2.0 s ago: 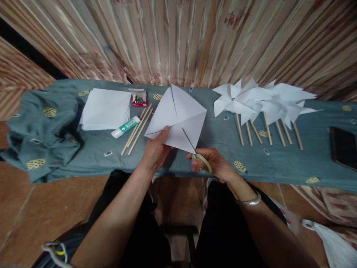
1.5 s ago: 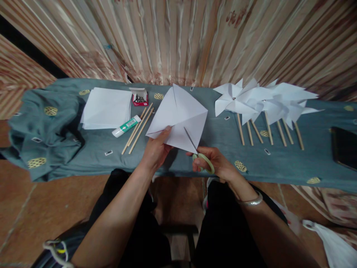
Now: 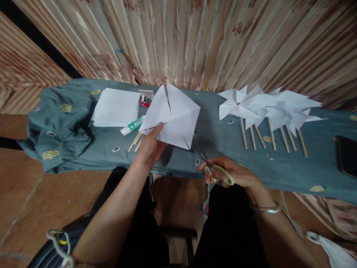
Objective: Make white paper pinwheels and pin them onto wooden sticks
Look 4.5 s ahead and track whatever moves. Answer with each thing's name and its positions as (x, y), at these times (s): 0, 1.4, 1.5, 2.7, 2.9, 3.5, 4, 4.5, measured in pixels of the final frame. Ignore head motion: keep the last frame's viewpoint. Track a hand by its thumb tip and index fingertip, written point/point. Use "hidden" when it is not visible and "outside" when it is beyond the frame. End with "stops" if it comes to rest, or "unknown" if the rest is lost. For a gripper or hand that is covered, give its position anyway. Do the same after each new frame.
white paper square with diagonal cuts: (172, 118) (182, 126) (178, 123) stops
green-handled scissors: (210, 165) (215, 139) (214, 143) (201, 160) stops
left hand: (165, 123)/(163, 115) (176, 127)/(175, 123) (171, 123)/(170, 119) (167, 123)/(169, 118) stops
right hand: (211, 174)/(201, 172) (204, 139)/(203, 139) (204, 142)/(201, 143) (196, 167)/(194, 169) stops

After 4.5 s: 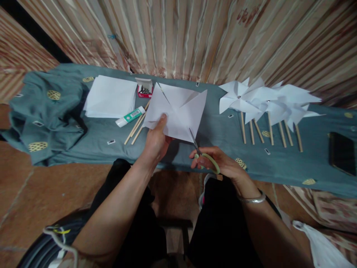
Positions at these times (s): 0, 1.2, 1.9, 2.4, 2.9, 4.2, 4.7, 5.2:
white paper square with diagonal cuts: (176, 112) (174, 110) (174, 110) (177, 113) (181, 116) (183, 119) stops
left hand: (165, 113)/(166, 108) (164, 113)/(163, 106) (164, 114)/(162, 106) (167, 116)/(168, 109) (171, 118)/(171, 111) (176, 121)/(177, 118) stops

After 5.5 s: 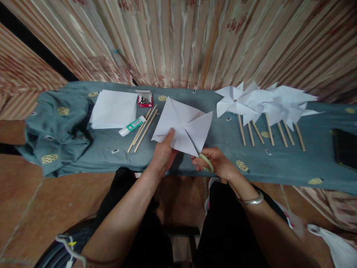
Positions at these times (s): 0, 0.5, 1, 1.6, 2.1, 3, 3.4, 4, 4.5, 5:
white paper square with diagonal cuts: (182, 126) (177, 125) (185, 137) (187, 138) (184, 134) stops
green-handled scissors: (200, 155) (211, 162) (227, 146) (226, 138) stops
green and white glue stick: (132, 126) (132, 126) (132, 126) (132, 126) (132, 124) (193, 143) (209, 136) (203, 128) (197, 129) (194, 129)
white glue stick cap: (123, 132) (123, 132) (123, 132) (123, 132) (122, 130) (179, 148) (176, 142) hidden hidden hidden
left hand: (174, 129)/(176, 126) (168, 128)/(171, 122) (183, 136)/(182, 131) (177, 133)/(169, 121) (132, 128)/(130, 119) (187, 149)/(187, 143) (183, 145)/(185, 138) (181, 143)/(184, 135) (188, 151)/(189, 144) (188, 151)/(189, 145)
right hand: (189, 164)/(193, 165) (207, 173)/(204, 169) (220, 152)/(223, 139) (228, 144)/(234, 131) (227, 142)/(236, 131) (199, 150)/(198, 139) (206, 132)/(204, 136) (199, 126)/(198, 129) (189, 132)/(192, 128) (186, 134)/(188, 130)

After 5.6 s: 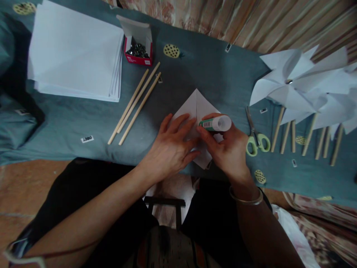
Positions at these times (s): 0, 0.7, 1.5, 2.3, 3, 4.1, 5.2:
green and white glue stick: (214, 124) (222, 122) (224, 137) (218, 140) (218, 142) (217, 144) (219, 131)
left hand: (198, 153)/(198, 142) (197, 153)/(200, 142) (208, 146)/(209, 131) (207, 145)/(202, 131) (207, 148)/(203, 135) (201, 149)/(194, 129) (198, 157)/(204, 141)
right hand: (200, 129)/(202, 121) (207, 126)/(208, 120) (233, 132)/(216, 129) (240, 138)/(224, 142) (240, 137)/(224, 149) (235, 147)/(220, 143) (210, 136)/(214, 125)

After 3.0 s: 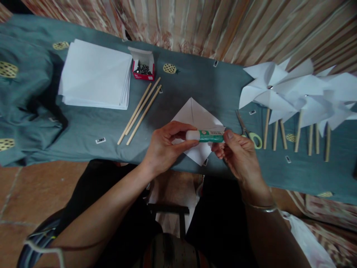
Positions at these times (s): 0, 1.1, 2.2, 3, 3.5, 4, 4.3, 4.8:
green and white glue stick: (208, 136) (204, 137) (212, 130) (207, 129) (207, 129) (209, 130) (211, 129) (213, 127)
left hand: (200, 142)/(197, 132) (195, 143)/(189, 127) (196, 155)/(201, 141) (197, 155)/(200, 144) (195, 153)/(198, 143) (195, 153)/(199, 140) stops
right hand: (226, 132)/(216, 145) (222, 139)/(212, 139) (204, 135)/(207, 125) (198, 134)/(201, 125) (197, 136)/(200, 126) (199, 136)/(202, 127) (201, 135)/(203, 128) (202, 133)/(205, 126)

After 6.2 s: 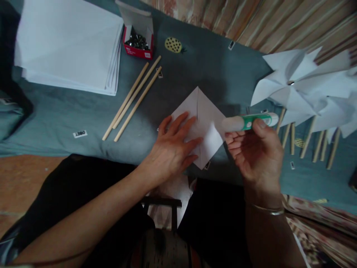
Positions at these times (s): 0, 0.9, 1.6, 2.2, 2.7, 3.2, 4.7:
green and white glue stick: (251, 121) (225, 150) (210, 155) (161, 118) (115, 96) (109, 92) (109, 92)
white glue stick cap: hidden (183, 145) (186, 155) (134, 127) (97, 106) (91, 103) (91, 103)
left hand: (197, 155)/(203, 142) (191, 157)/(190, 140) (194, 169)/(193, 150) (155, 139)/(149, 119) (114, 110)/(91, 81) (197, 168)/(201, 151) (194, 140)/(190, 143)
right hand: (249, 122)/(239, 124) (239, 159)/(230, 147) (224, 167)/(215, 154) (235, 165)/(216, 148) (217, 166)/(213, 150) (202, 171)/(201, 150) (204, 146)/(197, 137)

